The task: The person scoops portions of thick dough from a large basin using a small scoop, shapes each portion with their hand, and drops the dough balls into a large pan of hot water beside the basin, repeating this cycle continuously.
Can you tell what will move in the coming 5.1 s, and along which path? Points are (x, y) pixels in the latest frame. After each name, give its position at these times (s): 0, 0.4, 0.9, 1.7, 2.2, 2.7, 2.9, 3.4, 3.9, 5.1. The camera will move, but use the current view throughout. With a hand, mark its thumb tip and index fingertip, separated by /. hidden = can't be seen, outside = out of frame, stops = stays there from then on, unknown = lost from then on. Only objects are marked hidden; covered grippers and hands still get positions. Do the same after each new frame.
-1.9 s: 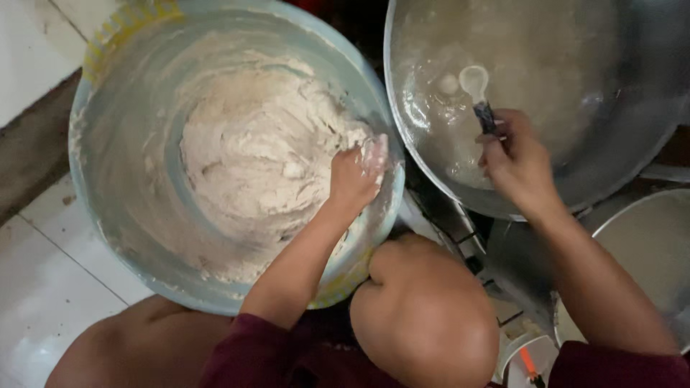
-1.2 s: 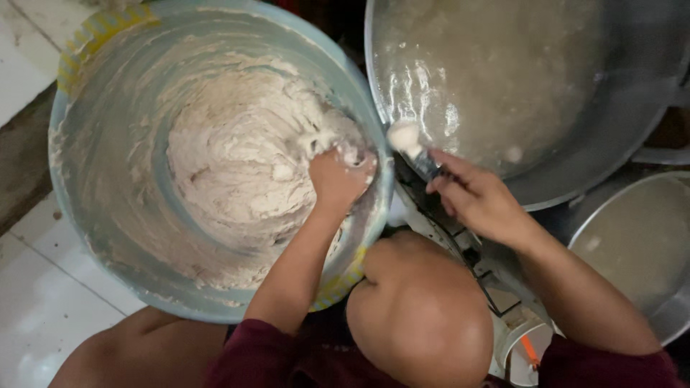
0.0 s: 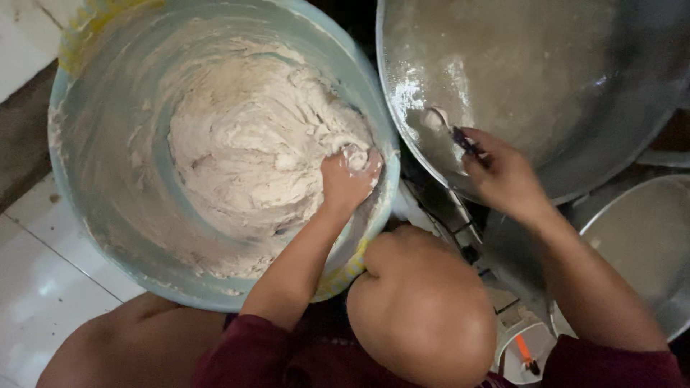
small white scoop with black handle: (451, 129) (412, 172) (439, 119) (487, 87) (399, 179) (467, 125) (416, 165) (441, 149) (417, 171) (473, 108)
left hand: (378, 153)/(365, 157) (399, 167)/(386, 157) (258, 193)/(246, 176) (380, 157)/(378, 145) (386, 166)/(379, 152) (382, 156)/(375, 165) (392, 166)/(379, 158) (374, 162)/(355, 168) (391, 172)/(379, 168) (386, 154)/(372, 162)
right hand: (468, 159)/(466, 128) (435, 201)/(428, 169) (457, 150)/(446, 126) (489, 131)/(488, 113) (430, 205)/(415, 181) (480, 158)/(477, 134) (446, 194)/(439, 166) (460, 184)/(453, 153) (444, 199)/(439, 171) (486, 136)/(486, 110)

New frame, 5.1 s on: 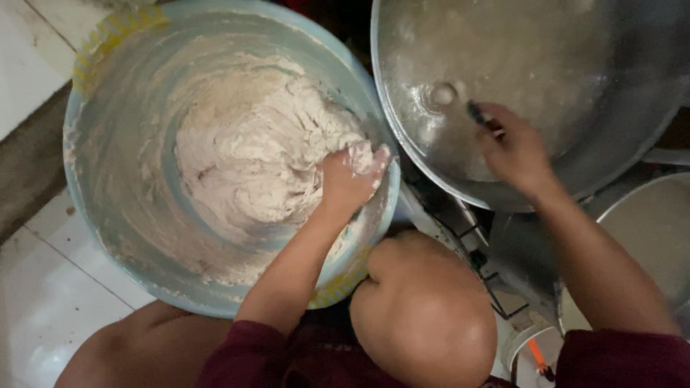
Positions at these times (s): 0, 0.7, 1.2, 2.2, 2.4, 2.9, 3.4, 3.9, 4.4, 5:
small white scoop with black handle: (468, 105) (419, 151) (440, 142) (475, 114) (478, 127) (512, 137) (464, 128) (405, 179) (435, 149) (396, 186)
mass of thick pale dough: (262, 151) (262, 151) (262, 151) (279, 161) (275, 161) (279, 160) (283, 150) (275, 150) stops
left hand: (382, 153)/(369, 161) (374, 156)/(357, 162) (378, 159)/(368, 162) (315, 193)/(304, 196) (343, 172)/(325, 175) (204, 191)/(197, 192) (348, 205)/(356, 187) (384, 178)/(370, 173) (368, 170)/(343, 181) (383, 183)/(371, 170)
right hand: (481, 131)/(481, 106) (445, 183)/(434, 157) (465, 177)/(458, 153) (485, 142)/(485, 110) (489, 160)/(492, 127) (521, 162)/(527, 144) (480, 156)/(483, 129) (428, 208)/(421, 175) (453, 179)/(449, 144) (418, 213)/(408, 178)

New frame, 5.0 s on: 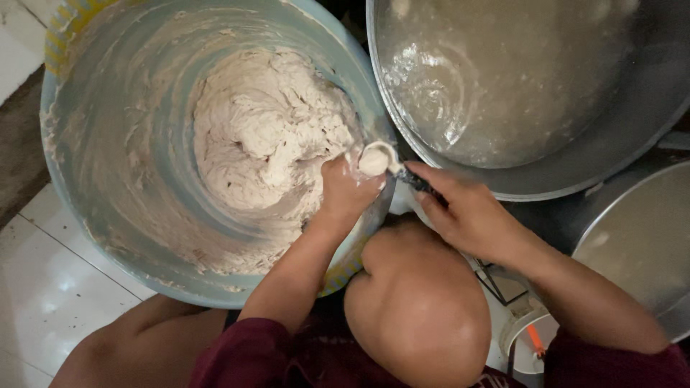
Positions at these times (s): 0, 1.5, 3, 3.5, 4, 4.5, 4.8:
small white scoop with black handle: (397, 169) (425, 142) (463, 90) (396, 171) (449, 121) (396, 174) (396, 165)
left hand: (384, 165)/(371, 152) (369, 151)/(344, 153) (386, 147)/(371, 154) (388, 161)/(381, 153) (373, 151)/(368, 162) (387, 167)/(378, 158) (329, 179)/(319, 174)
right hand: (419, 197)/(410, 160) (449, 176)/(441, 141) (474, 122)/(479, 96) (426, 196)/(413, 169) (472, 143)/(469, 116) (421, 198)/(414, 170) (427, 184)/(410, 165)

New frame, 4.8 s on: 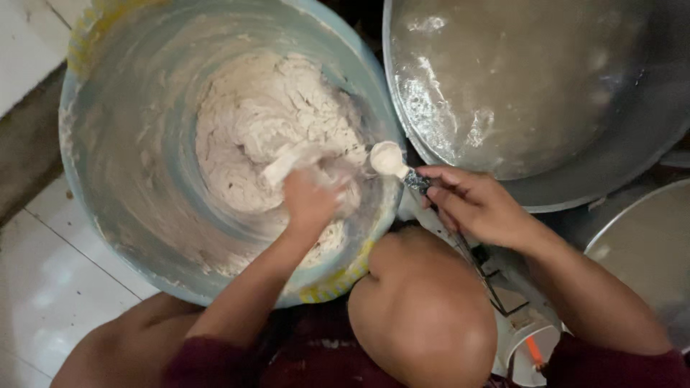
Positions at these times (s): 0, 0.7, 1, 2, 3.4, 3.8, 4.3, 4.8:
small white scoop with black handle: (403, 172) (413, 160) (410, 161) (424, 151) (403, 173) (500, 108) (532, 98) (498, 133)
mass of thick pale dough: (275, 134) (272, 133) (272, 133) (272, 133) (272, 133) (287, 139) (288, 145) (288, 148)
left hand: (336, 184)/(325, 178) (356, 151)/(351, 146) (386, 158)/(372, 156) (394, 155)/(382, 156) (377, 168)/(374, 160) (277, 79)/(268, 66) (298, 96)/(281, 96) (271, 229)/(271, 218)
right hand: (433, 191)/(417, 172) (449, 176)/(443, 145) (438, 188)/(429, 158) (449, 179)/(443, 149) (429, 198)/(416, 171) (512, 135)/(517, 103) (535, 131)/(544, 112) (499, 152)/(502, 135)

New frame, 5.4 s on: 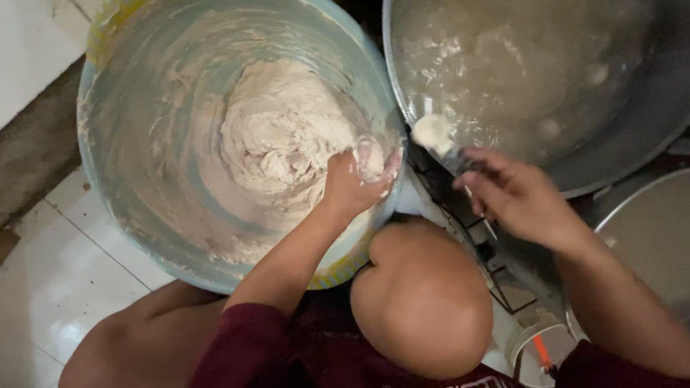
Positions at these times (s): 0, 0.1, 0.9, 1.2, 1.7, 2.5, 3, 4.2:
small white scoop with black handle: (445, 150) (427, 161) (473, 129) (418, 163) (465, 135) (415, 177) (476, 101) (467, 139)
left hand: (398, 155)/(378, 162) (400, 159)/(381, 163) (387, 147)/(375, 161) (402, 166)/(391, 158) (386, 155)/(372, 165) (365, 195)/(355, 183) (366, 183)/(359, 173) (392, 148)/(381, 159)
right hand: (470, 178)/(462, 153) (456, 190)/(445, 163) (488, 158)/(485, 128) (445, 195)/(435, 166) (484, 166)/(482, 137) (447, 195)/(427, 176) (488, 132)/(496, 103) (489, 166)/(487, 134)

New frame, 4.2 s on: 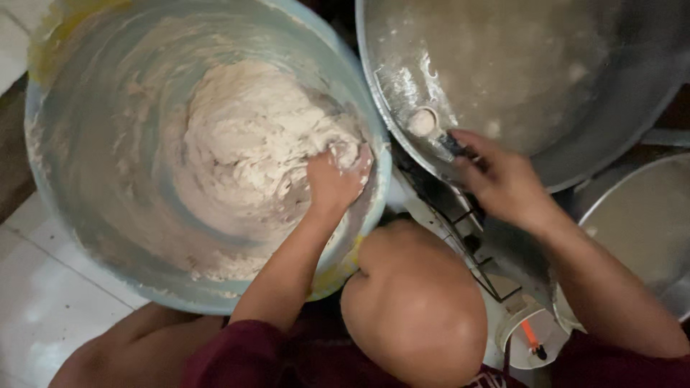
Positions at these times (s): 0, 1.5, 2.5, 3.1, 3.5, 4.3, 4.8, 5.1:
small white scoop with black handle: (440, 136) (397, 170) (425, 121) (429, 122) (437, 119) (455, 110) (389, 163) (440, 119)
mass of thick pale dough: (259, 135) (259, 135) (259, 135) (259, 135) (259, 135) (259, 135) (259, 135) (274, 144)
left hand: (367, 148)/(356, 160) (387, 163)/(381, 158) (378, 134)/(367, 143) (368, 139)/(355, 142) (376, 140)/(366, 152) (368, 144)/(361, 150) (383, 157)/(375, 153) (275, 108)/(260, 117)
right hand: (463, 162)/(460, 130) (421, 195)/(414, 166) (456, 145)/(447, 125) (449, 153)/(445, 127) (463, 150)/(459, 126) (471, 136)/(471, 105) (410, 187)/(403, 156) (455, 155)/(450, 122)

